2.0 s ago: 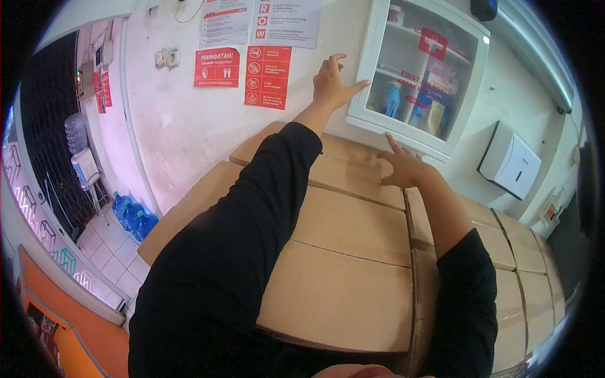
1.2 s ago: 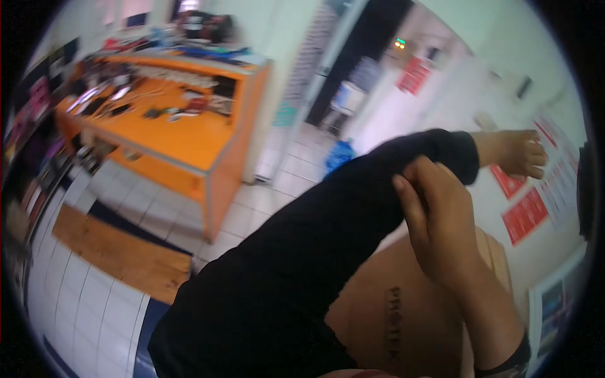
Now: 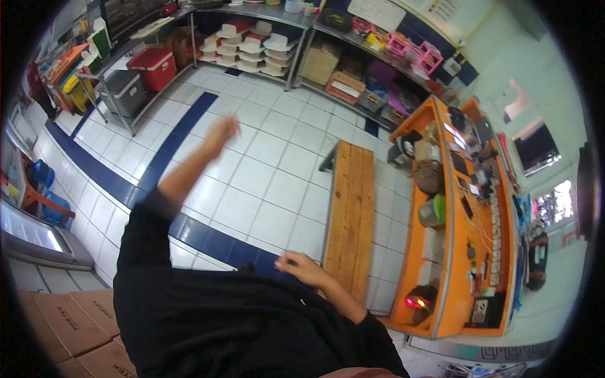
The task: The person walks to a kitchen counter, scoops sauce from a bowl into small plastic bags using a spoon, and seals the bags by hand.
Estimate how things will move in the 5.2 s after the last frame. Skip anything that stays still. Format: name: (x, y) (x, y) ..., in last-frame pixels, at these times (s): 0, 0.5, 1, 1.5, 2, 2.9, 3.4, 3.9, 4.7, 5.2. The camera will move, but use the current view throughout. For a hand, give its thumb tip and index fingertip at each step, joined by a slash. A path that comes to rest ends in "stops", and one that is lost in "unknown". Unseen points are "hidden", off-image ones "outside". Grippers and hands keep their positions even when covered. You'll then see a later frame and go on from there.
left hand: (235, 131)/(241, 134) (226, 213)/(223, 219) (287, 119)/(283, 125) (295, 87)/(289, 90) (365, 78)/(359, 81) (380, 53)/(376, 47) (381, 54)/(380, 52) (384, 57)/(383, 53) (395, 48)/(396, 50) (398, 54)/(395, 53)
right hand: (281, 272)/(286, 273) (322, 231)/(325, 237) (312, 113)/(313, 119) (355, 115)/(354, 124) (372, 116)/(372, 123) (385, 51)/(385, 51) (385, 53)/(385, 54) (389, 54)/(389, 54) (400, 50)/(400, 51) (400, 51)/(401, 51)

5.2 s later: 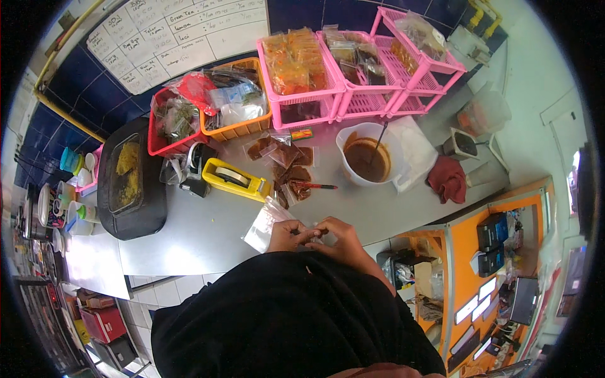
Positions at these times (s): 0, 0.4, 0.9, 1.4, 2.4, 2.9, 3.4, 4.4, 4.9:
long black spoon: (378, 144) (378, 144) (378, 144) (378, 144) (382, 159) (384, 170) (377, 170) (412, 145) (414, 154)
small clear zip bag: (312, 236) (328, 232) (329, 222) (333, 227) (314, 194) (313, 190) (312, 187) (366, 143) (369, 144)
left hand: (315, 230)/(306, 237) (330, 231)/(324, 233) (337, 227)/(334, 236) (340, 235)/(332, 232) (328, 197)/(320, 183) (325, 188)/(319, 176) (325, 186)/(318, 172) (383, 147)/(378, 132) (384, 152)/(381, 131)
right hand: (318, 236)/(322, 228) (333, 235)/(333, 231) (342, 230)/(345, 224) (346, 231)/(341, 226) (384, 147)/(386, 147) (411, 165)/(402, 168) (418, 181)/(408, 179) (475, 178)/(462, 168) (477, 202)/(465, 186)

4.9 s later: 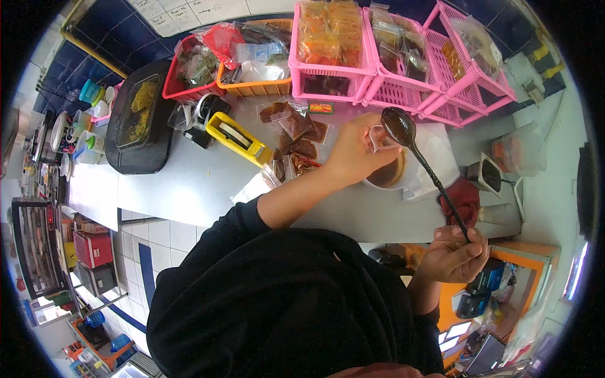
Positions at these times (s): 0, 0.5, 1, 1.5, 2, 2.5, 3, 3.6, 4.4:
long black spoon: (427, 168) (420, 174) (431, 160) (442, 154) (399, 171) stops
small clear zip bag: (381, 139) (382, 139) (383, 142) (377, 141) (325, 183) (321, 208) (321, 218) (297, 169) (297, 165)
left hand: (396, 154)/(400, 129) (392, 153)/(396, 129) (393, 155)/(398, 129) (388, 152)/(390, 132) (333, 194)/(337, 164) (309, 207)/(312, 205) (309, 215)/(310, 212) (269, 207)/(271, 180) (160, 374)/outside
right hand: (477, 252)/(472, 229) (457, 266)/(460, 240) (478, 225)/(470, 208) (480, 215)/(472, 202) (364, 204)/(378, 191) (333, 213)/(333, 212) (321, 216)/(322, 214) (308, 200)/(308, 185) (286, 249)/(283, 244)

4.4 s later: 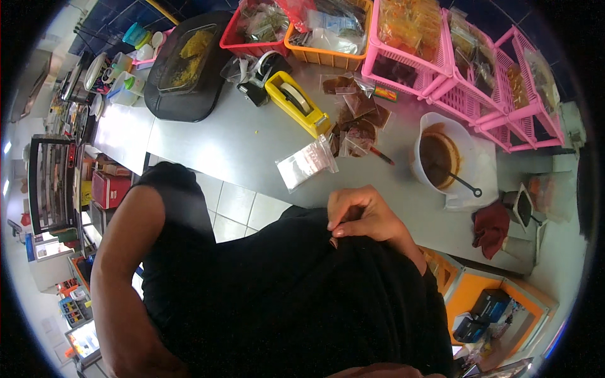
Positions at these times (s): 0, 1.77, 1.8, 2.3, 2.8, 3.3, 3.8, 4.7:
pack of empty plastic bags: (306, 163) (350, 180) (349, 180) (353, 181) (352, 177) (333, 152) (350, 158) (350, 158)
small clear zip bag: hidden hidden hidden hidden (365, 180) (375, 170) (365, 190) (388, 214)
left hand: (169, 347)/(197, 360) (348, 199)/(353, 160) (348, 199)/(352, 159) (350, 199)/(358, 159) (349, 197)/(356, 156) (363, 185)/(360, 161) (370, 195)/(364, 195) (380, 214)/(374, 208)
right hand: (339, 229)/(337, 223) (365, 187)/(368, 182) (365, 187)/(368, 182) (372, 187)/(375, 182) (376, 180)/(376, 178) (380, 185)/(381, 186) (378, 199)/(379, 199) (390, 215)/(389, 207)

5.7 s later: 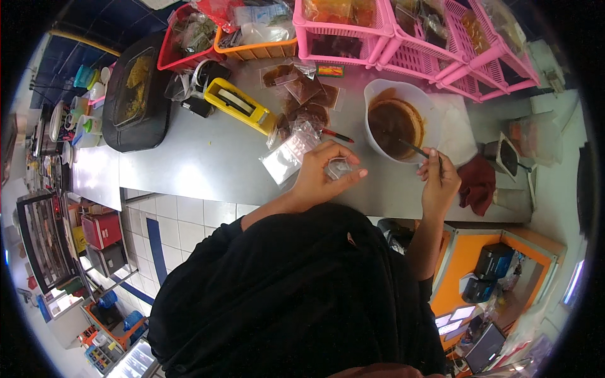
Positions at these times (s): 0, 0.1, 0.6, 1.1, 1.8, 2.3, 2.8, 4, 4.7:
long black spoon: (414, 148) (408, 147) (408, 138) (456, 131) (449, 146) (434, 150) (458, 138) (415, 146) (415, 146)
small clear zip bag: (339, 169) (338, 164) (335, 143) (386, 106) (402, 106) (402, 104) (406, 108) (335, 169) (338, 168)
left hand: (362, 179)/(355, 159) (359, 171)/(352, 153) (352, 146)/(348, 129) (396, 114)/(397, 95) (414, 121)/(415, 101) (415, 117)/(417, 96) (420, 124)/(419, 99) (336, 175)/(342, 155) (320, 166)/(324, 165)
right hand: (433, 151)/(426, 149) (435, 156)/(426, 154) (446, 176)/(435, 168) (489, 196)/(482, 182) (491, 239)/(482, 215) (443, 257)/(453, 231) (496, 232)/(489, 210) (354, 180)/(356, 175) (357, 172)/(354, 170)

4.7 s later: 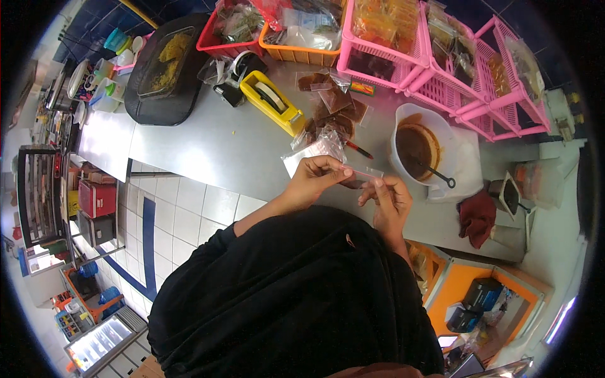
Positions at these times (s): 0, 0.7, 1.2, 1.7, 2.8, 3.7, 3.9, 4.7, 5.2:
pack of empty plastic bags: (313, 151) (313, 151) (313, 151) (313, 151) (325, 169) stops
small clear zip bag: (360, 178) (348, 200) (349, 201) (346, 211) (332, 139) stops
small clear zip bag: hidden hidden hidden hidden hidden hidden (340, 169) (364, 179) (369, 202)
left hand: (345, 173)/(348, 173) (345, 199)/(347, 194) (343, 199)/(345, 196) (342, 208)/(341, 207) (321, 184)/(323, 158) (323, 187)/(326, 155) (323, 184)/(323, 152) (353, 198)/(354, 199) (362, 211)/(355, 208)
right hand: (378, 184)/(374, 182) (353, 201)/(354, 201) (356, 203)/(358, 202) (349, 212)/(351, 211) (341, 174)/(343, 169) (341, 178)/(345, 173) (345, 178)/(348, 175) (355, 204)/(362, 207) (381, 199)/(382, 203)

